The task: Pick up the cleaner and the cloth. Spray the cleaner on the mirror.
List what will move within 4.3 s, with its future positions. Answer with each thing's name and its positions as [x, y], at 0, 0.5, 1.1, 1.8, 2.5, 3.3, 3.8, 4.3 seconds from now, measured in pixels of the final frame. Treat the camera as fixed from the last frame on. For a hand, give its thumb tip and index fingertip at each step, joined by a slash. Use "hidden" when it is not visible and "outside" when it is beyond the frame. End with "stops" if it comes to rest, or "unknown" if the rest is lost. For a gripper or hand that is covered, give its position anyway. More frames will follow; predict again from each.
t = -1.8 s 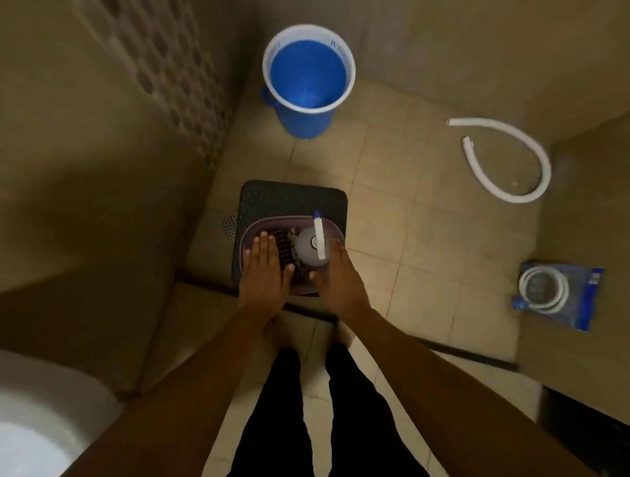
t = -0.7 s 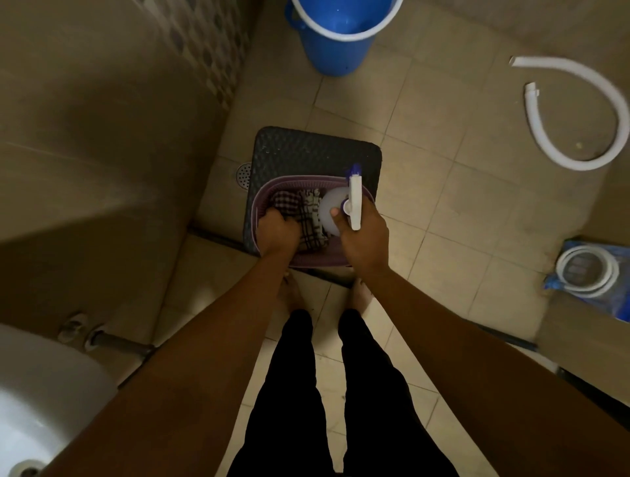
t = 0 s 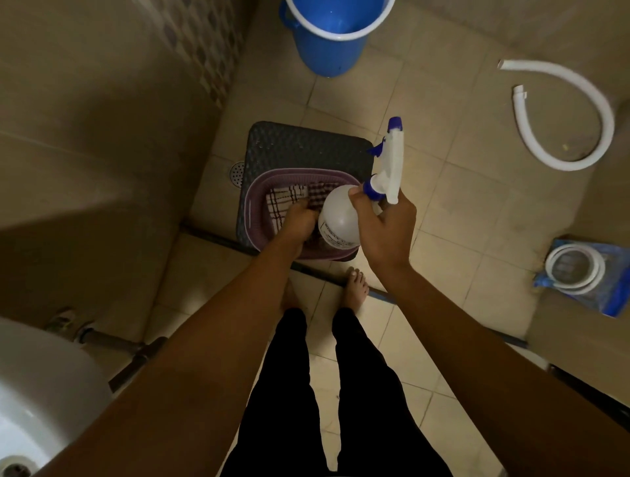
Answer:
white spray bottle with blue nozzle: [356, 204] [353, 208] [350, 232] [341, 303] hidden hidden hidden hidden
beige plaid cloth: [286, 204] [295, 208] [288, 204] [52, 163] hidden hidden hidden hidden
left hand: [320, 216]/[328, 208] [291, 216]/[283, 214] [289, 214]/[298, 193] [82, 123]/[109, 67] unknown
right hand: [352, 191]/[366, 178] [348, 196]/[364, 182] [340, 195]/[356, 193] [288, 140]/[301, 157] unknown

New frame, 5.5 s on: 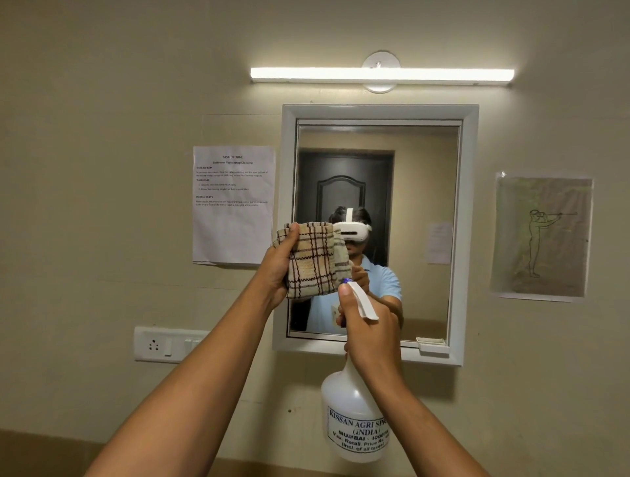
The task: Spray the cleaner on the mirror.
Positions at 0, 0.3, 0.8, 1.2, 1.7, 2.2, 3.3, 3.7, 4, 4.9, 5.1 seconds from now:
white spray bottle with blue nozzle: [354, 390] [353, 394] [363, 276] [330, 239] [337, 232] [394, 239] [412, 272] [334, 283] [326, 289] [447, 341] [403, 337]
beige plaid cloth: [314, 260] [307, 268] [264, 297] [268, 252] [272, 233] [292, 234] [318, 257] [263, 272] [252, 279] [344, 307] [307, 312]
left hand: [297, 226]/[315, 238] [288, 235]/[306, 244] [246, 263]/[270, 269] [249, 220]/[269, 225] [253, 199]/[271, 207] [272, 202]/[290, 205] [299, 223]/[316, 228] [241, 238]/[262, 242] [231, 245]/[254, 248] [326, 273]/[343, 275] [289, 278]/[309, 282]
right hand: [349, 284]/[339, 310] [347, 293]/[336, 314] [363, 183]/[354, 211] [326, 149]/[321, 181] [328, 142]/[325, 175] [396, 151]/[388, 175] [415, 185]/[403, 209] [329, 193]/[325, 223] [325, 202]/[321, 231] [456, 249]/[444, 272] [410, 247]/[398, 268]

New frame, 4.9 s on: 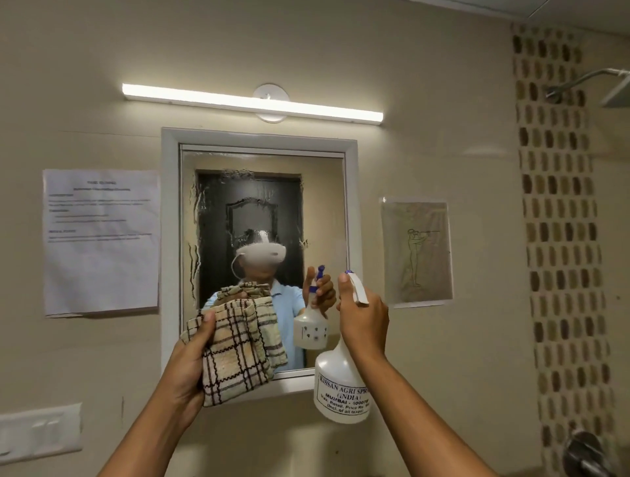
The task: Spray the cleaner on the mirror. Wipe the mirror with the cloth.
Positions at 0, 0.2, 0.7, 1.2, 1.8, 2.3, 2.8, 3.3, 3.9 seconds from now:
white spray bottle with blue nozzle: [344, 366] [301, 372] [197, 420] [299, 399] [331, 439] outside outside outside outside
beige plaid cloth: [239, 349] [195, 363] [99, 384] [189, 378] [215, 403] [80, 449] [151, 443] [243, 461] outside
left hand: [216, 314]/[238, 313] [169, 326]/[197, 326] [62, 345]/[105, 343] [160, 342]/[190, 341] [189, 363]/[216, 360] [45, 408]/[92, 404] [123, 406]/[158, 401] [223, 419]/[249, 417] outside
right hand: [345, 274]/[338, 296] [303, 276]/[295, 297] [195, 303]/[193, 333] [298, 299]/[296, 319] [325, 335]/[321, 360] [185, 377]/[190, 408] [294, 374]/[292, 399] [347, 405]/[350, 440] outside

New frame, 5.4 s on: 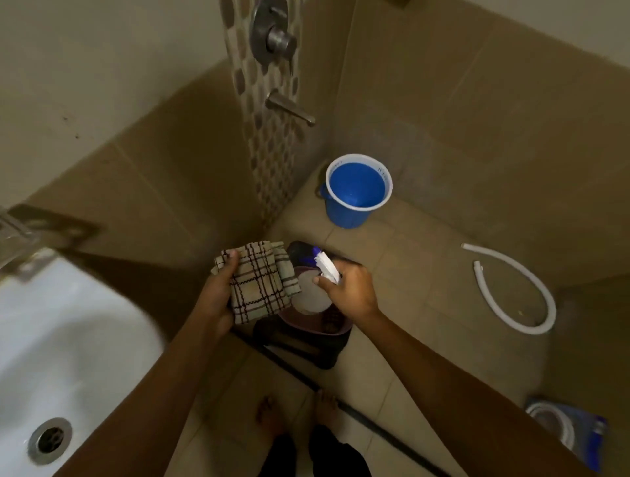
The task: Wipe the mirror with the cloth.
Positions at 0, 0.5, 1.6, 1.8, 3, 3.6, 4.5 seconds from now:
beige plaid cloth: [259, 280] [265, 292] [262, 275] [243, 265] hidden hidden hidden
left hand: [237, 251]/[260, 256] [245, 268]/[263, 271] [239, 249]/[260, 255] [217, 231]/[244, 238] unknown
right hand: [313, 277]/[328, 281] [307, 286]/[308, 275] [281, 231]/[267, 249] [241, 250]/[235, 243] unknown

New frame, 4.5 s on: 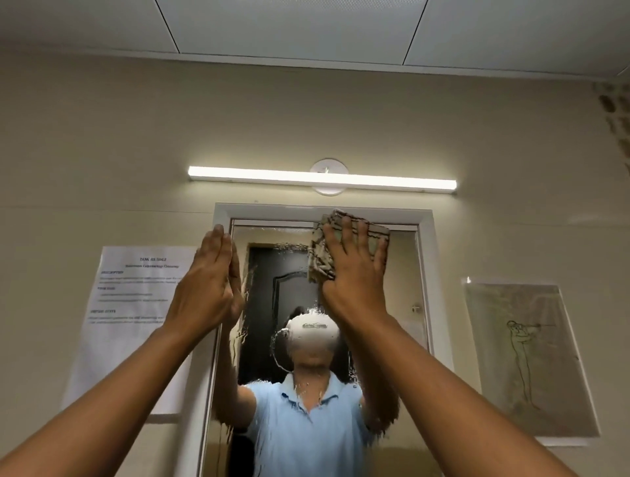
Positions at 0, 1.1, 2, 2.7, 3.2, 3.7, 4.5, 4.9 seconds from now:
beige plaid cloth: [345, 246] [375, 253] [259, 250] [310, 275] [398, 298] [271, 266] [401, 309] [329, 304]
left hand: [223, 271]/[226, 230] [219, 278]/[221, 235] [220, 271]/[222, 231] [210, 305]/[216, 252] [213, 307]/[216, 252] [211, 306]/[215, 254] [207, 334]/[216, 280] [208, 344]/[218, 288]
right hand: [319, 270]/[330, 217] [365, 274]/[365, 225] [235, 276]/[239, 225] [302, 305]/[291, 258] [381, 327]/[388, 272] [245, 297]/[253, 241] [376, 335]/[388, 285] [297, 343]/[314, 284]

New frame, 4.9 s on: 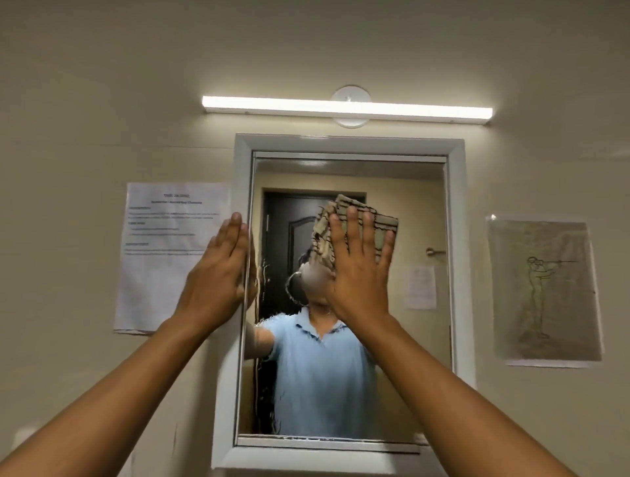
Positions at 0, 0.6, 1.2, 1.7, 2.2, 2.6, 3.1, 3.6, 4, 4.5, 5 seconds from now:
beige plaid cloth: [351, 236] [278, 270] [389, 257] [403, 293] [278, 278] [276, 337] [380, 318] [427, 366] [364, 321] [273, 333] [318, 385]
left hand: [238, 271]/[243, 220] [231, 274]/[235, 229] [228, 291]/[236, 237] [236, 292]/[239, 240] [229, 289]/[236, 242] [227, 311]/[234, 260] [228, 330]/[234, 275] [232, 337]/[237, 280] [228, 352]/[236, 294] [212, 370]/[229, 315] [232, 396]/[230, 339]
right hand: [321, 272]/[337, 216] [262, 303]/[258, 256] [373, 285]/[376, 240] [372, 319]/[398, 273] [260, 309]/[260, 263] [269, 365]/[261, 323] [368, 350]/[369, 298] [400, 389]/[418, 341] [338, 350]/[347, 298] [252, 368]/[254, 317] [318, 415]/[301, 372]

